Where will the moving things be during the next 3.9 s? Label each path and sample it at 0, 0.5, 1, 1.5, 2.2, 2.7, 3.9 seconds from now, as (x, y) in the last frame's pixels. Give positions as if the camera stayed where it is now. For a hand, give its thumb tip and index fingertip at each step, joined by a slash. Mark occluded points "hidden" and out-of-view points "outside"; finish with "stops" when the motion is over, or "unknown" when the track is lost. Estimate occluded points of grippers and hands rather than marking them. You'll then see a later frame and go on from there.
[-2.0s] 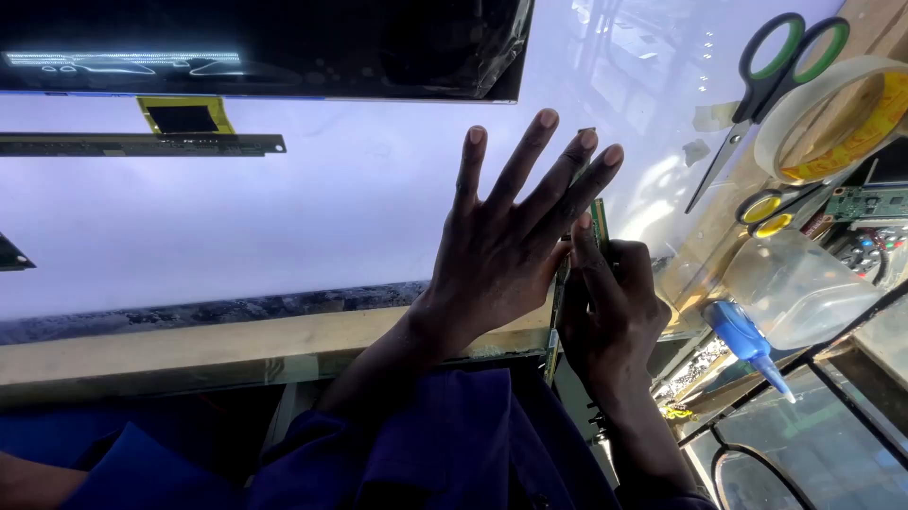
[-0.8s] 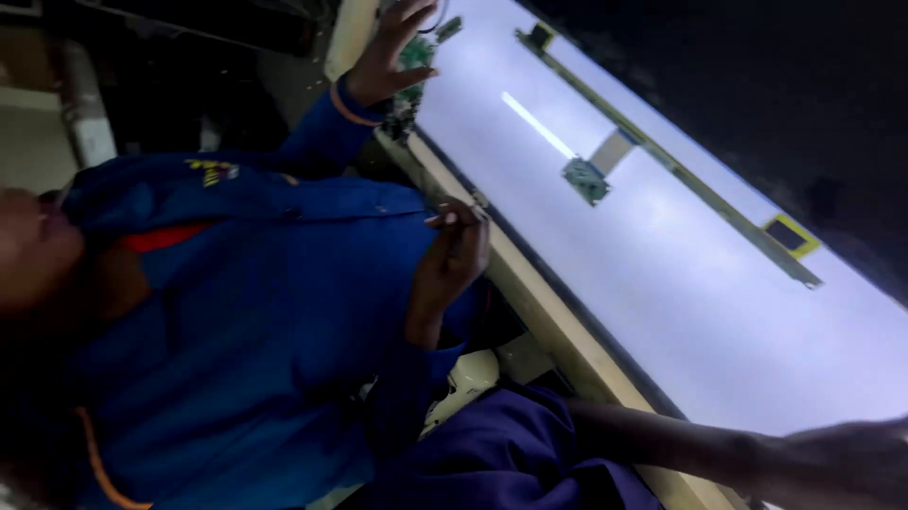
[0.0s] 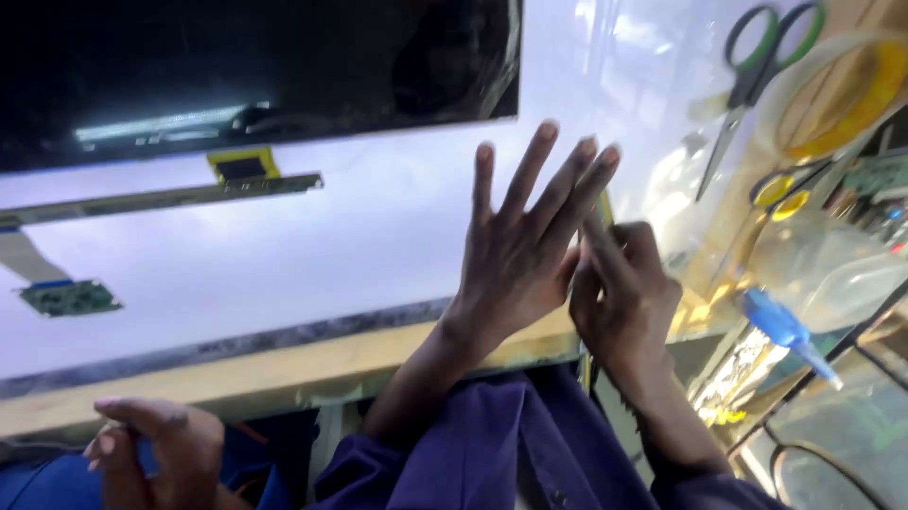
long wide green circuit board: (604, 217) (612, 234) (613, 233) (612, 230) (616, 231) (614, 229) (622, 215)
left hand: (585, 227)/(612, 158) (592, 216)/(614, 159) (594, 212)/(616, 155) (596, 211)/(616, 154) (598, 216)/(616, 157) (596, 222)/(612, 159) (604, 223)/(614, 162)
right hand: (597, 245)/(582, 205) (608, 261)/(597, 220) (610, 261)/(599, 219) (608, 259)/(597, 220) (610, 262)/(600, 216) (607, 261)/(599, 216) (612, 241)/(593, 196)

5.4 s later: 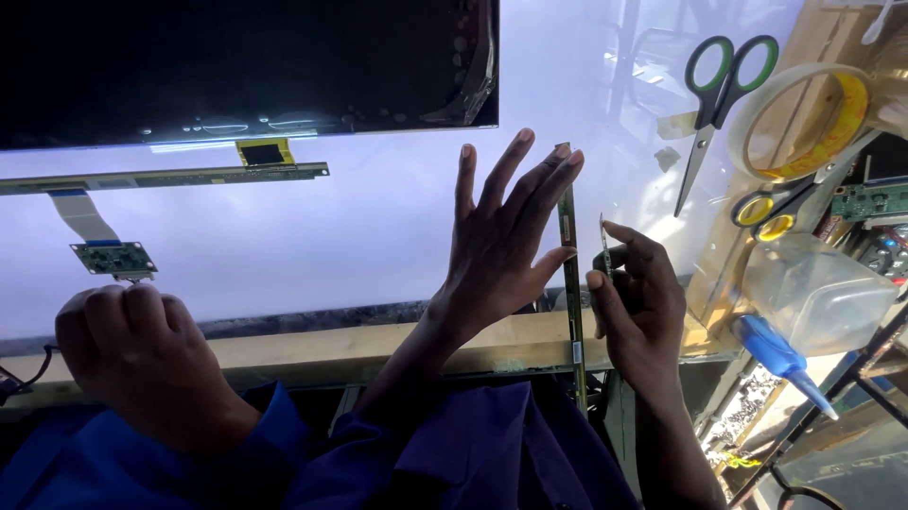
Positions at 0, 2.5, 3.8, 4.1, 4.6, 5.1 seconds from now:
long wide green circuit board: (606, 259) hidden (590, 248) (588, 215) stops
left hand: (576, 249)/(577, 160) (565, 242)/(559, 168) (576, 235)/(557, 155) (573, 230)/(561, 151) (584, 224)/(560, 154) (581, 220)/(561, 152)
right hand: (593, 273)/(608, 229) (502, 211)/(504, 179) (575, 246)/(579, 219) (577, 235)/(575, 208) (580, 236)/(575, 205) (579, 230)/(574, 198)

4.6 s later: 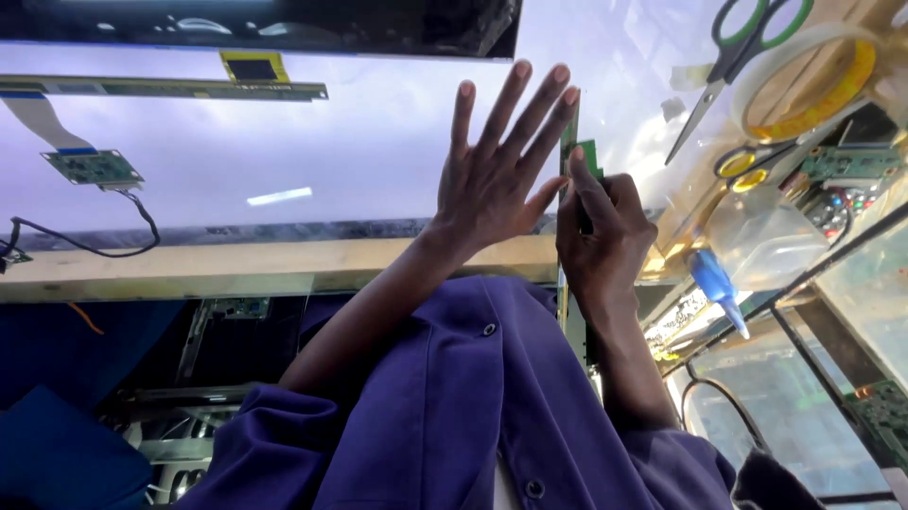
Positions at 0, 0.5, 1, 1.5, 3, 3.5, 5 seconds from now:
long wide green circuit board: (590, 160) (591, 154) (592, 147) (589, 139) (592, 149) (592, 141) (592, 420)
left hand: (582, 168)/(572, 92) (581, 165)/(574, 92) (578, 169)/(575, 94) (579, 169)/(573, 91) (583, 176)/(572, 97) (581, 172)/(572, 92) (552, 228)/(556, 190)
right hand: (576, 179)/(579, 151) (577, 174)/(580, 144) (576, 169)/(577, 139) (576, 165)/(574, 133) (578, 173)/(579, 139) (578, 169)/(578, 134) (606, 387)/(583, 350)

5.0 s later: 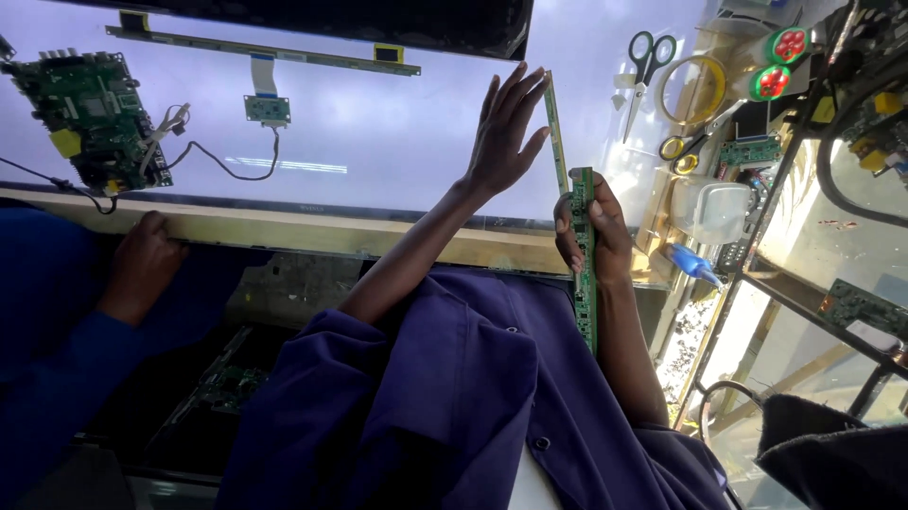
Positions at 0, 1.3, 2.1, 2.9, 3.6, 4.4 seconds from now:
long wide green circuit board: (585, 258) (544, 296) (524, 305) (565, 124) stops
left hand: (550, 130)/(551, 91) (514, 233)/(523, 216) (502, 229)/(503, 224) (561, 132)/(548, 70) stops
right hand: (590, 205)/(572, 177) (545, 245)/(522, 233) (528, 272)/(503, 226) (560, 147)/(555, 119) (563, 141)/(554, 117) (560, 138)/(554, 112)

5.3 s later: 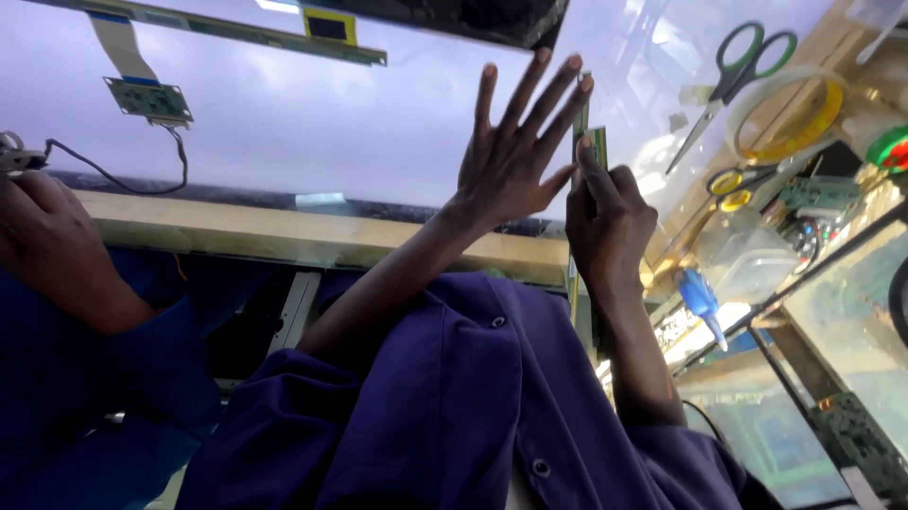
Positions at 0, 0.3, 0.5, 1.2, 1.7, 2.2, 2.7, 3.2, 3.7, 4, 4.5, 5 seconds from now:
long wide green circuit board: (599, 149) (601, 137) (599, 140) (598, 128) (601, 133) (598, 131) (592, 133) (576, 136) (587, 125) (593, 158) (594, 139) (595, 132)
left hand: (589, 162)/(589, 82) (591, 164)/(588, 86) (590, 161)/(586, 85) (592, 166)/(586, 86) (591, 166)/(588, 88) (591, 167)/(584, 89) (580, 165)/(582, 88) (570, 177)/(558, 104) (569, 172)/(568, 85) (580, 165)/(578, 82) (589, 168)/(580, 86) (590, 166)/(581, 81)
right hand: (584, 167)/(583, 135) (585, 162)/(582, 129) (586, 163)/(580, 131) (585, 155)/(583, 118) (587, 157)/(584, 122) (585, 160)/(581, 127) (580, 158)/(575, 125) (571, 153)/(565, 122) (565, 156)/(571, 119) (580, 182)/(588, 148) (580, 163)/(579, 129) (583, 160)/(580, 124)

